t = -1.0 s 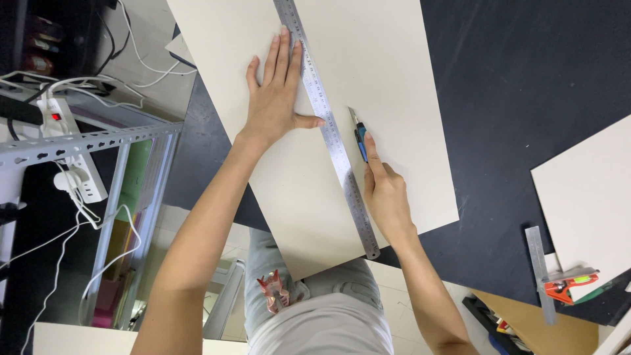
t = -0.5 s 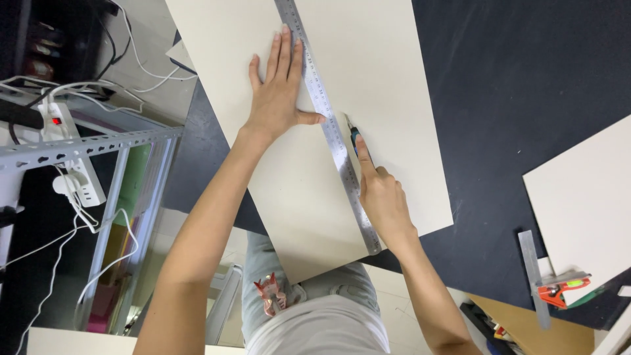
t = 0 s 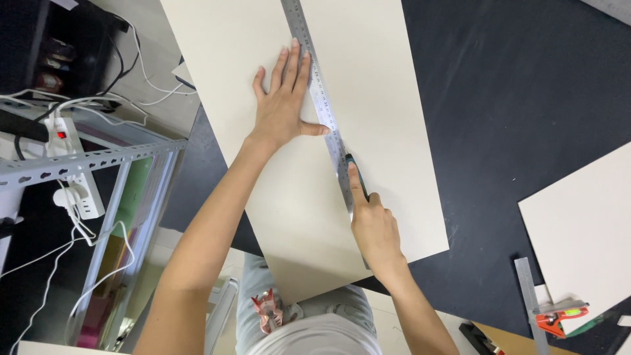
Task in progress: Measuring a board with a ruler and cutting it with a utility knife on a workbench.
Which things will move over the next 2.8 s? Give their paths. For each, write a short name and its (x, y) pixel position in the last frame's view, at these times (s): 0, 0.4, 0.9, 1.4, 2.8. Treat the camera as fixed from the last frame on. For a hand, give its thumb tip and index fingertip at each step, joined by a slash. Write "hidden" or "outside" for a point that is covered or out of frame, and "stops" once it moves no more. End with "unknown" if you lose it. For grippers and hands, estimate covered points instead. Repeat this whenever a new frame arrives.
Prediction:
blue utility knife: (355, 173) (354, 172) (357, 169) outside outside
steel ruler: (328, 123) (330, 122) (325, 121) (320, 109) (320, 109)
right hand: (369, 211)/(353, 168) (369, 212)/(352, 169) (370, 191)/(357, 156) outside outside

